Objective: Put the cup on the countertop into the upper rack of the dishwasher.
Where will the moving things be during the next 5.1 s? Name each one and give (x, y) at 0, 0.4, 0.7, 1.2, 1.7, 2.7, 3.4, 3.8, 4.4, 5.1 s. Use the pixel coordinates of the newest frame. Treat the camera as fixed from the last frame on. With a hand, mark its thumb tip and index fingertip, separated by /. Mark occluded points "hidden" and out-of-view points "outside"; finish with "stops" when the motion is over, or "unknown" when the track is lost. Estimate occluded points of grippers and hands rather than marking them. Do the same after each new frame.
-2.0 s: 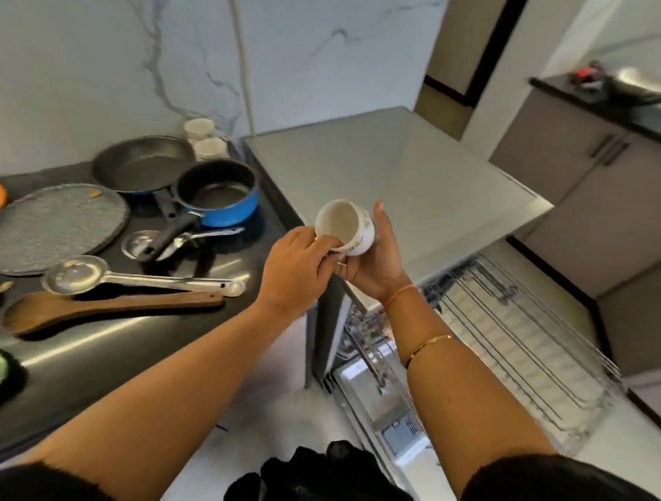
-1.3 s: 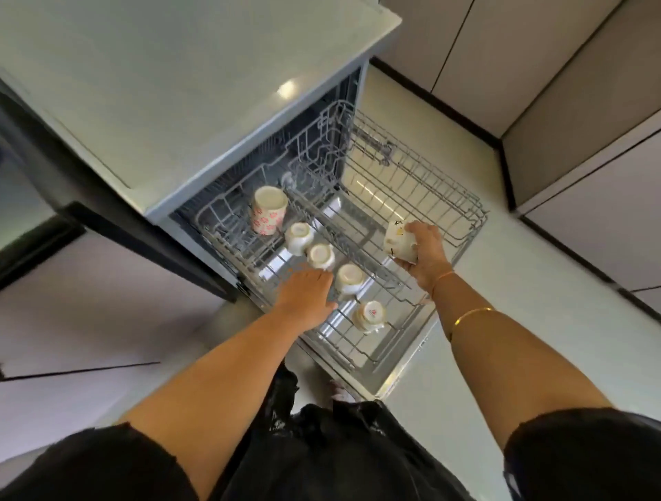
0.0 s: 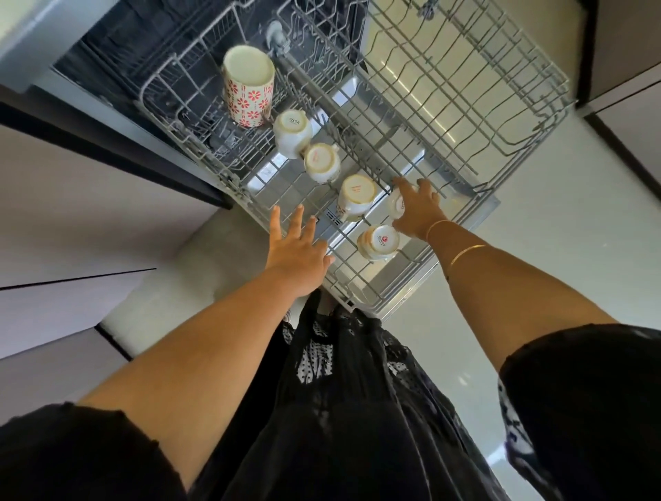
white patterned teacup: outside outside outside outside outside hidden hidden outside (396, 155) (379, 162)
left hand: (334, 250)/(323, 238) (320, 227)/(316, 202) (218, 140)/(214, 91) outside unknown
right hand: (396, 223)/(396, 178) (386, 191)/(385, 152) (303, 67)/(293, 15) outside unknown

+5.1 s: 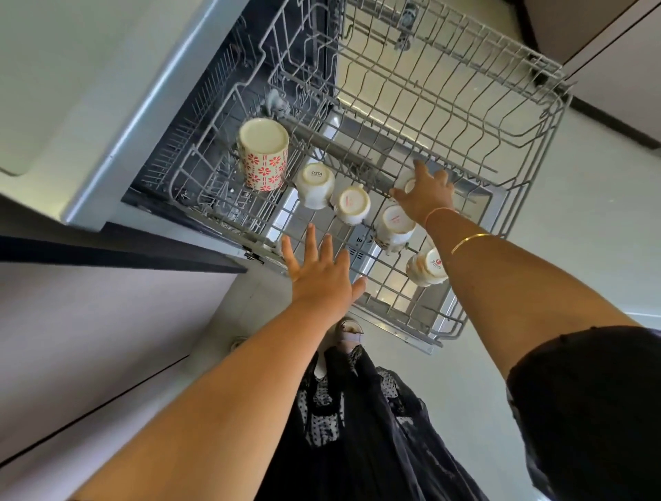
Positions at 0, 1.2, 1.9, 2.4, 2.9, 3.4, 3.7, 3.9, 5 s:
white patterned teacup: outside outside outside outside outside outside (420, 110) (402, 140) (366, 156)

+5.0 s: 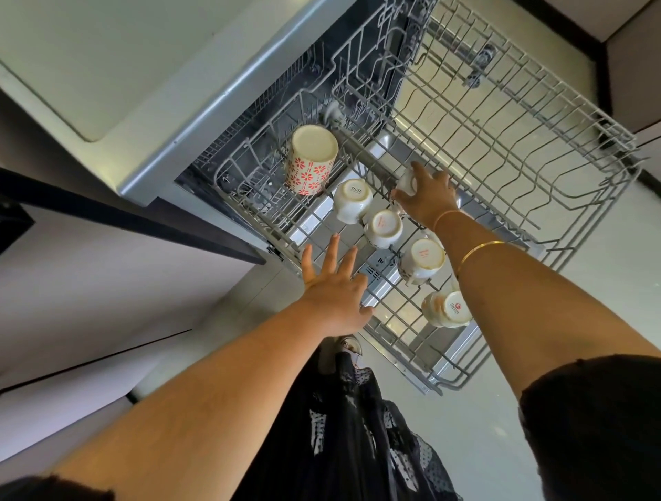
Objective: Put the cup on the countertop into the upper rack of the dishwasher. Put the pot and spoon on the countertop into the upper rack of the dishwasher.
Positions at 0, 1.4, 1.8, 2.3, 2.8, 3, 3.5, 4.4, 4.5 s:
left hand: (371, 300)/(360, 279) outside unknown
right hand: (395, 190)/(415, 160) outside outside outside outside outside outside unknown

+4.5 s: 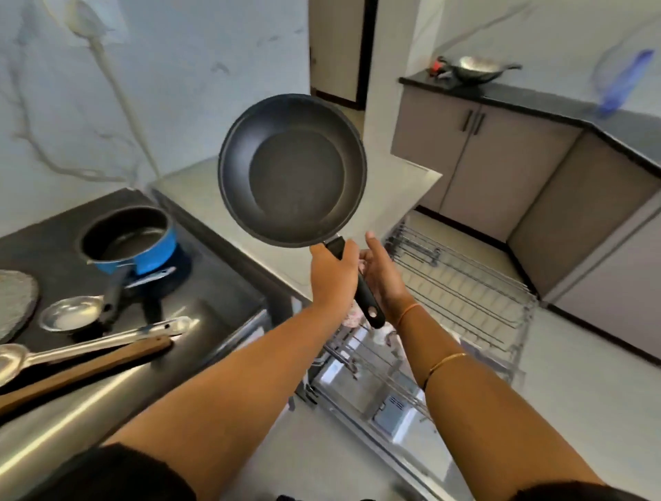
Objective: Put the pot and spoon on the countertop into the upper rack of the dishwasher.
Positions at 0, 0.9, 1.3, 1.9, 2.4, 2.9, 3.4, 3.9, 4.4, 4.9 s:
blue frying pan: (292, 170) (440, 260) (413, 256) (404, 268) stops
blue saucepan: (128, 240) (128, 240) (128, 240) (128, 240) (128, 240) (128, 240) (128, 240) (128, 240) (123, 240) (235, 188)
left hand: (349, 238)/(331, 239) (473, 284)/(480, 297) (445, 276)/(452, 283) (409, 296)/(408, 293) (404, 299)/(407, 298) (412, 305)/(411, 301) (416, 277)/(412, 271) (248, 259)/(228, 244) (135, 284)/(128, 294) (266, 247)/(262, 260)
right hand: (361, 231)/(336, 259) (468, 290)/(452, 307) (453, 277)/(453, 291) (429, 290)/(436, 295) (425, 301)/(434, 306) (429, 305)/(438, 310) (421, 280)/(420, 280) (345, 256)/(342, 253) (263, 241)/(261, 241) (291, 235)/(287, 254)

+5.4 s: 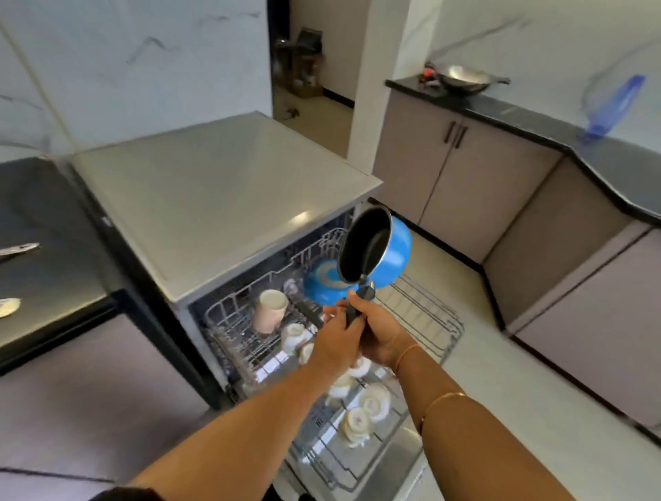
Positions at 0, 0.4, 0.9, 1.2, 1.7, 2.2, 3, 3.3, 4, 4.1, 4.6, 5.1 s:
blue saucepan: (374, 247) (420, 289) (336, 207) (191, 185) outside (1, 188) (385, 266) (389, 307) (385, 313) (385, 313) (387, 318) (390, 322)
left hand: (367, 315)/(361, 319) (403, 361)/(395, 363) (296, 241)/(291, 236) (155, 241)/(152, 234) outside outside (337, 385)/(327, 358) (310, 406)/(300, 400) (307, 408)/(307, 404) (307, 408)/(307, 404) (307, 407)/(306, 401) (307, 406)/(304, 394)
right hand: (346, 295)/(333, 310) (392, 340)/(390, 339) (340, 288)/(330, 283) (209, 253)/(200, 261) (2, 252)/(13, 251) (39, 248)/(48, 252) (399, 308)/(406, 317) (401, 343)/(408, 347) (378, 353)/(392, 349) (378, 354)/(392, 349) (386, 364)/(403, 359) (389, 378)/(402, 363)

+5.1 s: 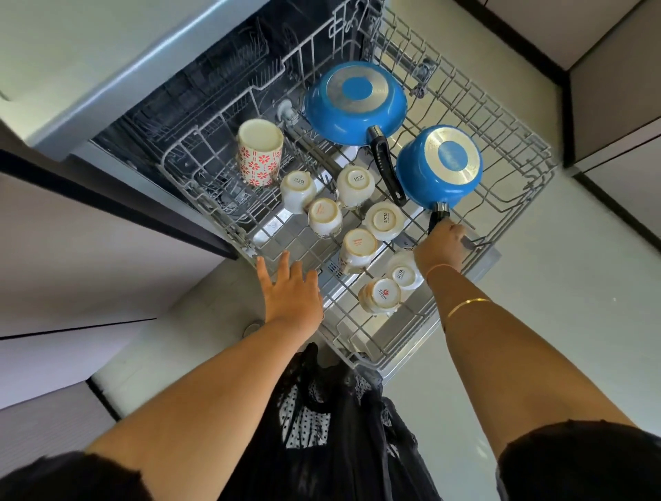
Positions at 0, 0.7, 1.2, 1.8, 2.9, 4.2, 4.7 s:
small steel ladle: outside outside outside outside (622, 53) (546, 144) (499, 161)
left hand: (318, 282)/(314, 266) (83, 200)/(68, 161) outside outside (382, 180)/(390, 162) (453, 230)/(460, 223) (441, 234)/(447, 228)
right hand: (428, 244)/(449, 223) (104, 186)/(96, 153) outside outside (538, 90)/(519, 126) (515, 161)/(519, 157) (488, 172)/(491, 174)

